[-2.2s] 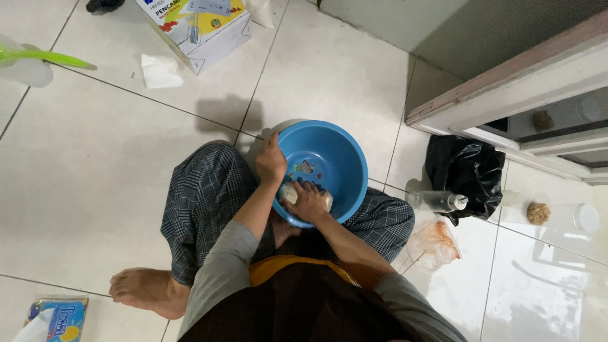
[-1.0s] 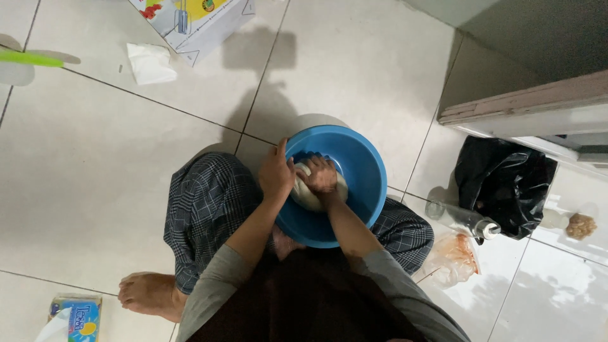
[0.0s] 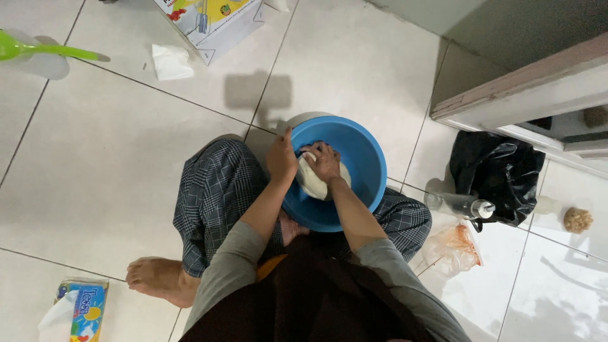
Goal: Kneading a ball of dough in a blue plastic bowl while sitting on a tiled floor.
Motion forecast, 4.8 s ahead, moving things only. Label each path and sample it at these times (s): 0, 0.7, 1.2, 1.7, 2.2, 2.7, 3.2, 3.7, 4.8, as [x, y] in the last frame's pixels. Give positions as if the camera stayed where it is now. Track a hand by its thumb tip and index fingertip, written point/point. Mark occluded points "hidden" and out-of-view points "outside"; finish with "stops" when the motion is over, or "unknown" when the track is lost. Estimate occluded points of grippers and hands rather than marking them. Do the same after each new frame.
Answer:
ball of white dough: [321, 177] [325, 188] [322, 193] [327, 182] [327, 187] [329, 184] [329, 180] [330, 171] [335, 170]
blue plastic bowl: [331, 174] [329, 172] [326, 173] [327, 177] [327, 171] [332, 165] [335, 164] [338, 162] [341, 164]
left hand: [290, 147]/[287, 129] [286, 148]/[279, 128] [275, 141]/[284, 133] [285, 150]/[281, 134] [282, 150]/[280, 129] [289, 148]/[287, 129] [299, 145]/[289, 130] stops
right hand: [302, 154]/[306, 150] [295, 194]/[305, 181] [301, 193]/[308, 182] [340, 181]/[345, 175] [347, 183]/[348, 159] [308, 187]/[310, 168] [307, 175]/[316, 169] [311, 150]/[320, 155] [322, 144]/[324, 138]

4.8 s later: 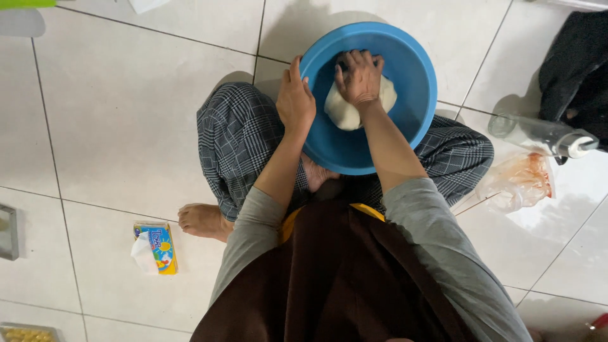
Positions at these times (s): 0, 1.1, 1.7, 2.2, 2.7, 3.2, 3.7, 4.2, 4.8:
ball of white dough: [358, 102] [349, 137] [341, 96] [325, 106] [328, 112] [334, 128] [336, 117] [335, 103] [336, 88]
blue plastic bowl: [363, 98] [353, 103] [352, 100] [350, 100] [349, 105] [349, 110] [350, 109] [350, 106] [353, 100]
left hand: [305, 81]/[298, 57] [291, 84]/[280, 62] [293, 85]/[282, 60] [289, 85]/[279, 58] [287, 86]/[276, 63] [296, 90]/[282, 69] [298, 89]/[283, 67] [299, 86]/[283, 65] [297, 79]/[283, 57]
right hand: [338, 68]/[341, 58] [337, 146]/[346, 128] [359, 104]/[369, 102] [329, 101]/[334, 73] [313, 116]/[327, 113] [313, 141]/[317, 115] [306, 118]/[318, 98] [305, 82]/[319, 76] [313, 55]/[329, 58]

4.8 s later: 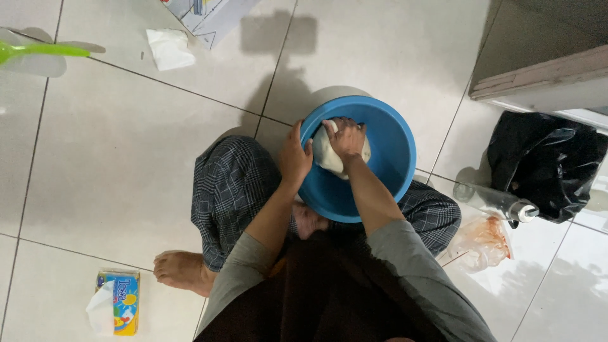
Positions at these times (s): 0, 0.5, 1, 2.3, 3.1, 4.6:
ball of white dough: [338, 148] [341, 152] [343, 172] [345, 165] [340, 157] [347, 157]
right hand: [322, 122]/[333, 125] [322, 127]/[335, 130] [325, 164]/[338, 155] [341, 180]/[340, 174] [329, 166]/[331, 163] [331, 174]/[326, 159]

